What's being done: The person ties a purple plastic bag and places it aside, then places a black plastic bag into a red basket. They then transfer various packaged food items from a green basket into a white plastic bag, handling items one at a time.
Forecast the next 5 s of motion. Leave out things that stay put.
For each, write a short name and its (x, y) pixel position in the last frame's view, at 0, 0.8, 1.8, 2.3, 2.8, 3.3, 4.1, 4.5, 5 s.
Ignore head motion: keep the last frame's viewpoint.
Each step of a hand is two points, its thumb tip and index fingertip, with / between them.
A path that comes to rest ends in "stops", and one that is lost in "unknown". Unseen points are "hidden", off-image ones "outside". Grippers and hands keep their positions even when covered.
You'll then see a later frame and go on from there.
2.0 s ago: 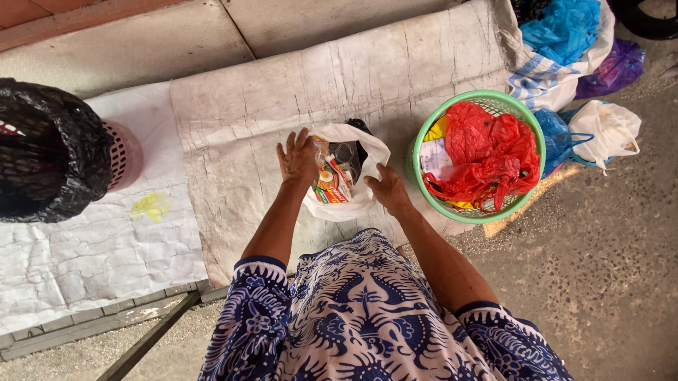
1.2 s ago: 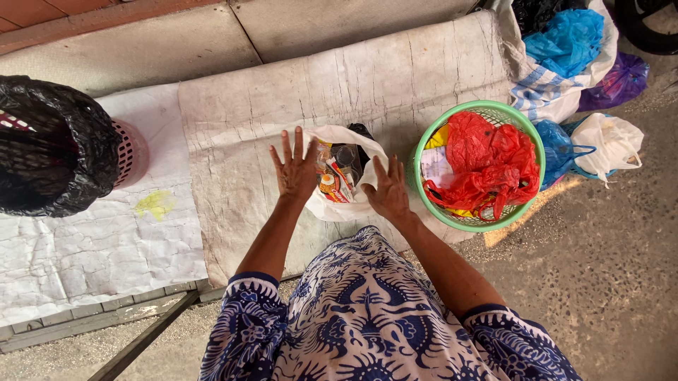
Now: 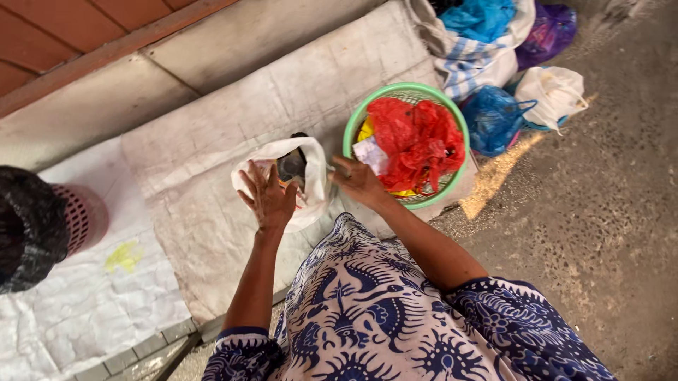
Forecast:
red plastic bag: (415, 143) (402, 142) (396, 138) (302, 165) (263, 191) (284, 199) (278, 199) (281, 201) (276, 194)
left hand: (297, 186)/(274, 167) (396, 175)/(378, 147) (319, 155)/(302, 143) (276, 207)/(269, 202) (276, 218)/(264, 209) (268, 221)/(255, 207) (265, 220)/(250, 206) (265, 223)/(254, 208) (296, 206)/(293, 195)
right hand: (331, 178)/(336, 160) (417, 164)/(431, 123) (435, 143)/(436, 125) (341, 166)/(336, 153) (300, 195)/(291, 186) (315, 207)/(308, 210) (321, 228)/(303, 211) (306, 211)/(304, 213) (324, 187)/(321, 177)

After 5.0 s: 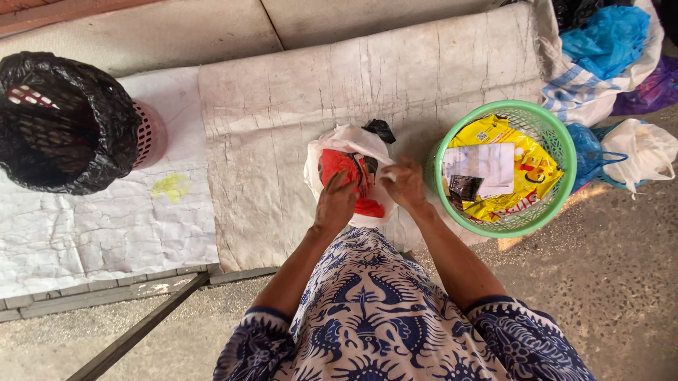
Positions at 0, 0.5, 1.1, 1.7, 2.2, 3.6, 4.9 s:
red plastic bag: (342, 175) (337, 182) (339, 170) (337, 173) (328, 165) (329, 174) (329, 174)
white paper slip: (480, 168) (480, 168) (480, 168) (480, 168) (480, 168) (465, 166) (395, 163)
left hand: (358, 193)/(358, 180) (353, 204)/(347, 182) (345, 169)/(340, 142) (349, 180)/(352, 167) (380, 155)/(374, 148) (457, 159)/(439, 163) (363, 174)/(361, 160)
right hand: (384, 179)/(385, 168) (394, 167)/(402, 146) (390, 183)/(405, 152) (399, 182)/(408, 152) (411, 179)/(416, 159) (496, 176)/(506, 165) (435, 175)/(433, 166)

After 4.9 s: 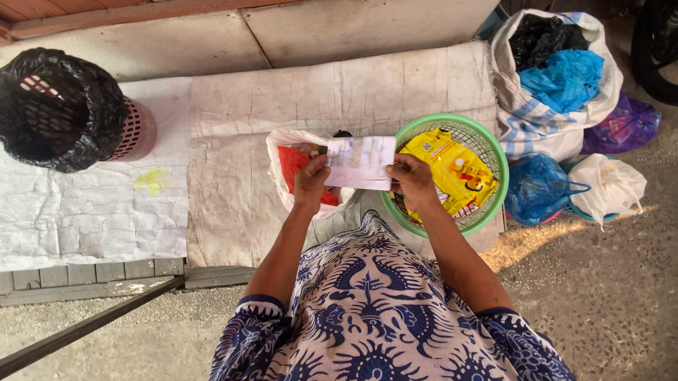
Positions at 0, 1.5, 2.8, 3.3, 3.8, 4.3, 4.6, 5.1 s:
white plastic bag: (305, 175) (305, 175) (305, 175) (305, 175) (305, 175) (305, 175) (319, 164) (317, 170)
white paper slip: (360, 162) (316, 152) stops
small dark brown sachet: hidden hidden (408, 186) (417, 187) (399, 162) (335, 167) (321, 170) (301, 176)
left hand: (329, 168)/(328, 156) (341, 165)/(341, 155) (396, 159)/(395, 167) (396, 159)/(396, 164) (348, 150)/(359, 152) (288, 170)/(300, 176) (280, 172)/(291, 179) (306, 158)/(323, 166)
right hand: (389, 168)/(389, 161) (392, 169)/(391, 161) (404, 199)/(412, 181) (429, 187)/(431, 178) (416, 160)/(420, 155) (347, 161)/(348, 159) (336, 164)/(335, 162) (365, 160)/(364, 158)

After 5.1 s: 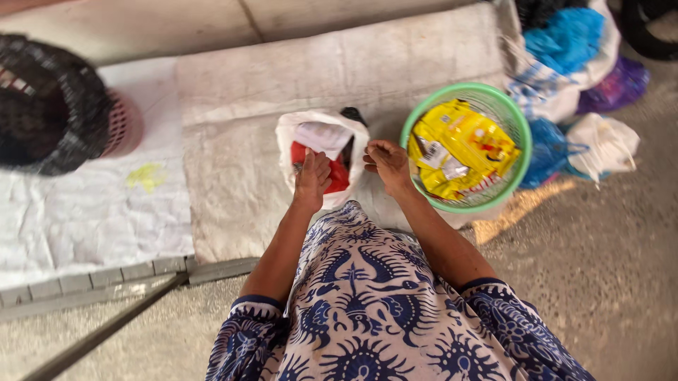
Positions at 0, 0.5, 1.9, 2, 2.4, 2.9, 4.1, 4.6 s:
white plastic bag: (321, 157) (321, 157) (321, 157) (321, 157) (321, 157) (302, 168) (312, 167) (312, 161)
large yellow snack bag: (463, 149) (463, 149) (482, 155) (490, 147) (416, 141) (310, 148) (295, 156) (308, 159)
left hand: (307, 151)/(323, 156) (395, 137)/(405, 145) (401, 129)/(402, 133) (391, 129)/(390, 126) (313, 141)/(307, 134) (282, 190)/(280, 176) (334, 180)/(324, 154) (329, 190)/(327, 170)
right hand: (370, 148)/(368, 145) (461, 150)/(462, 143) (512, 144)/(510, 129) (525, 140)/(522, 125) (453, 137)/(451, 119) (349, 147)/(349, 133) (350, 160)/(354, 162) (357, 154)/(358, 151)

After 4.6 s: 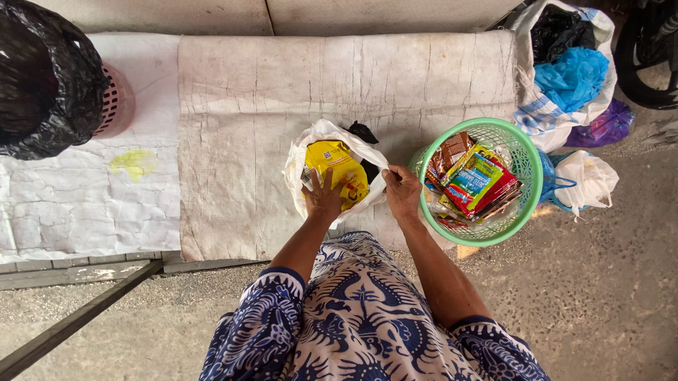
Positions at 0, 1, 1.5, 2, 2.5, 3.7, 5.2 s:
white plastic bag: (335, 173) (342, 181) (336, 169) (336, 166) (339, 160) (342, 151) (342, 151)
large yellow snack bag: (337, 173) (343, 176) (343, 176) (341, 166) (344, 160) (338, 149) (338, 149)
green and blue sachet: (472, 181) (472, 181) (472, 181) (472, 181) (472, 181) (487, 175) (471, 173)
left hand: (343, 201)/(343, 179) (326, 147)/(319, 130) (295, 138)/(291, 126) (354, 148)/(356, 121) (345, 197)/(349, 165) (467, 178)/(457, 165) (457, 179)/(457, 170)
right hand: (384, 171)/(385, 167) (389, 174)/(391, 171) (393, 165)/(395, 162) (390, 164)/(393, 161) (391, 165)/(393, 160) (505, 194)/(504, 187) (484, 187)/(480, 179)

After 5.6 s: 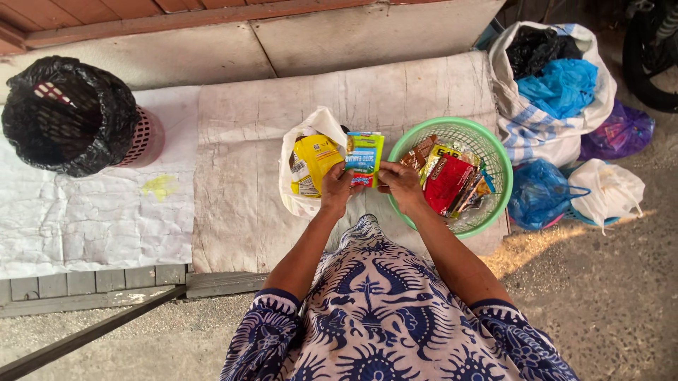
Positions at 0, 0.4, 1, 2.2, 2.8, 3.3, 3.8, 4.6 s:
green and blue sachet: (363, 159) (328, 164) (342, 168) (343, 173) (343, 173) (343, 173) (343, 173) hidden
red foil sachet: (448, 184) (448, 184) (448, 184) (450, 185) (446, 183) (440, 173) (395, 161) (329, 163)
left hand: (351, 171)/(354, 162) (323, 177)/(322, 162) (340, 184)/(338, 172) (438, 189)/(433, 177) (437, 187)/(425, 166) (429, 174)/(430, 164) (376, 165)/(372, 156) (304, 189)/(301, 177)
right hand: (381, 172)/(378, 166) (356, 178)/(357, 168) (379, 178)/(379, 169) (466, 192)/(475, 185) (463, 189)/(464, 183) (463, 182)/(475, 173) (414, 177)/(416, 167) (344, 172)/(346, 164)

